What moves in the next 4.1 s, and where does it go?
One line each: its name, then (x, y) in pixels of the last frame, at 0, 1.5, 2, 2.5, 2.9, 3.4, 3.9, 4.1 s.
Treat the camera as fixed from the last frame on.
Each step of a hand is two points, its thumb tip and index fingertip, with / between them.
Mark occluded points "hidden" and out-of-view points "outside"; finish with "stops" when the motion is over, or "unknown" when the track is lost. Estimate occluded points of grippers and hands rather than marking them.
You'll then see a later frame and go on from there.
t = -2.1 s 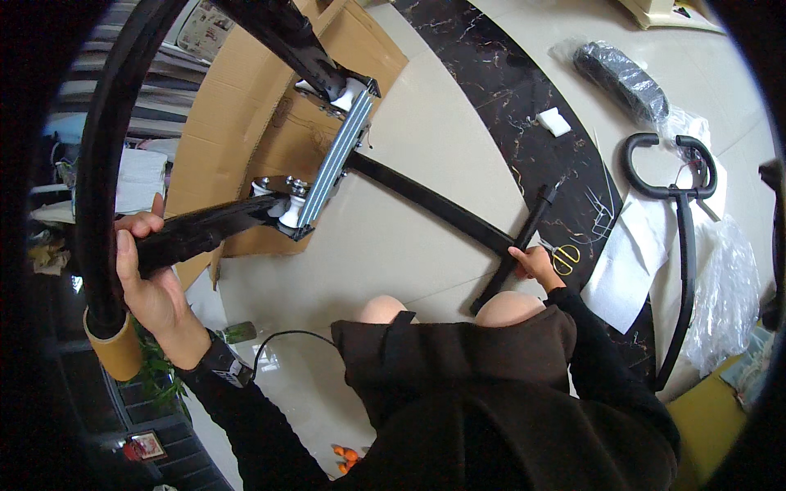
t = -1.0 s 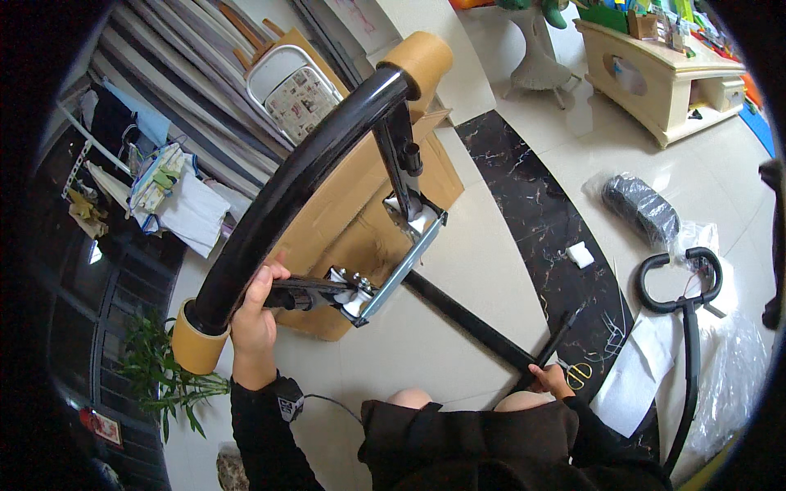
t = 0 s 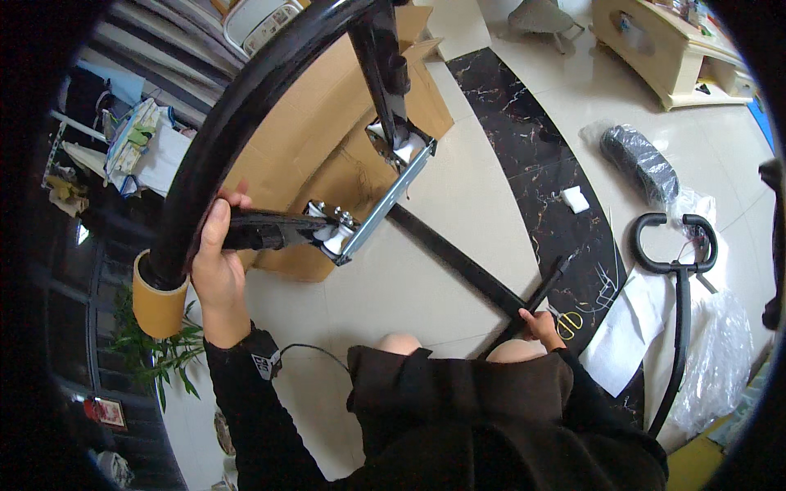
black metal exercise machine frame: (382, 203) (394, 208) (400, 208) (370, 210) (332, 226) (331, 188) (321, 188) (336, 192)
left hand: (216, 206)/(219, 182) (178, 182)/(190, 188) (185, 179)/(202, 184) (156, 226)/(165, 232) (191, 274)/(198, 279) (221, 290)/(225, 294) (227, 302)/(235, 308) (241, 312)/(251, 319)
right hand: (520, 308)/(528, 328) (497, 326)/(495, 324) (508, 304)/(510, 307) (544, 242)/(551, 238) (579, 124)/(592, 130) outside/(567, 5) outside/(554, 8) outside/(528, 1)

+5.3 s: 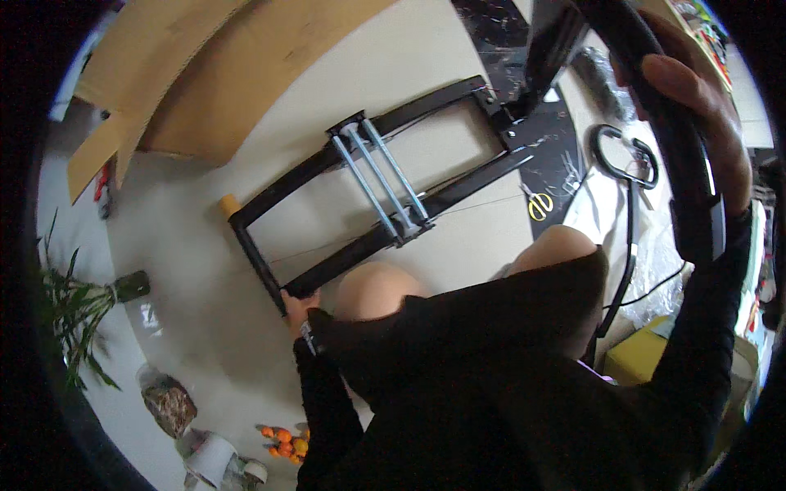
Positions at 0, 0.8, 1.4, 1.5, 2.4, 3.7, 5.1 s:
left hand: (292, 282)/(292, 278) (282, 285)/(308, 284) (283, 284)/(312, 280) (284, 284)/(314, 280) (281, 279)/(298, 279) (283, 279)/(301, 278) (287, 279)/(311, 270)
right hand: (648, 31)/(621, 11) (637, 24)/(625, 20) (659, 22)/(617, 26) (692, 28)/(612, 27) unknown

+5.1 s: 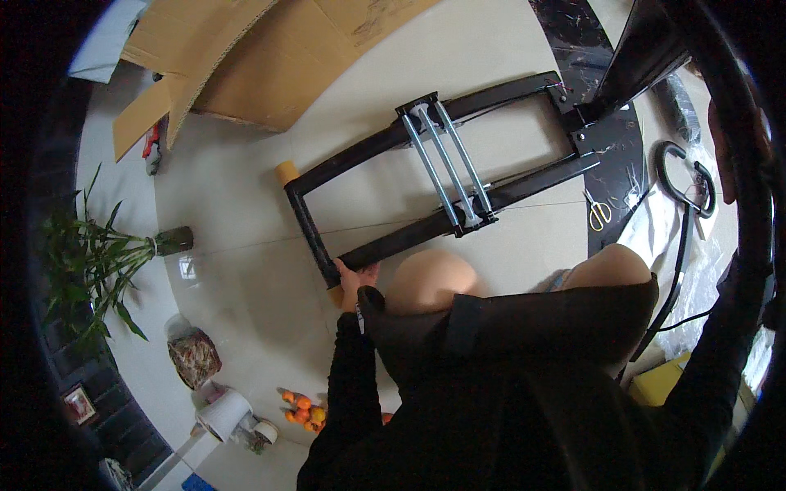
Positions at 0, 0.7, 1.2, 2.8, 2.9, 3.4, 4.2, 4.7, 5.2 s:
black metal exercise machine frame: (447, 164) (447, 164) (447, 164) (450, 163) (451, 163) (462, 166) stops
left hand: (330, 257)/(357, 254) (331, 256)/(356, 256) (328, 256)/(355, 253) (339, 248)/(366, 251) (343, 245)/(369, 250) (430, 175)/(417, 151) (434, 162)/(455, 164) (435, 163)/(448, 163) (426, 159)/(432, 162)

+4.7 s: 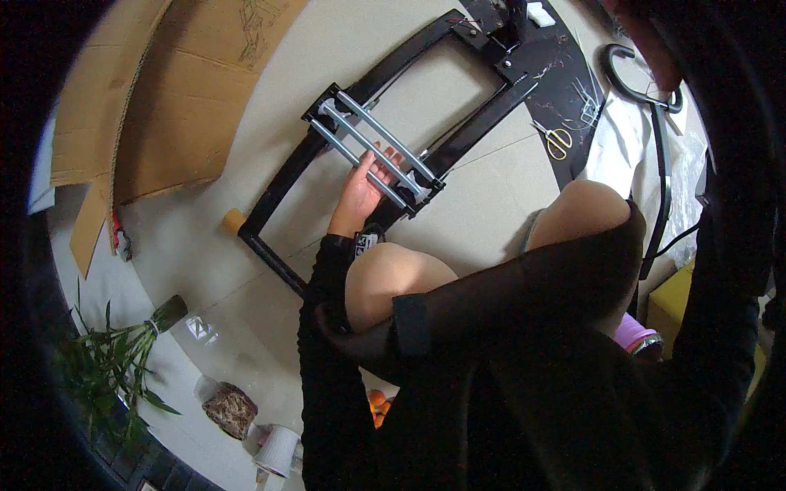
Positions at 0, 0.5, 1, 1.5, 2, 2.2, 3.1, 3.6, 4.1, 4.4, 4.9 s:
black metal exercise machine frame: (373, 149) (370, 149) (363, 153) (353, 159) (325, 174) (324, 176) (334, 176) (349, 166) stops
left hand: (366, 151)/(380, 146) (356, 151)/(364, 151) (360, 154)/(359, 144) (356, 153)/(361, 159) (342, 154)/(345, 158) (366, 148)/(379, 146) (275, 260)/(274, 260) (302, 258)/(306, 263) (298, 257)/(304, 264) (285, 263)/(304, 265) (285, 266)/(307, 268)

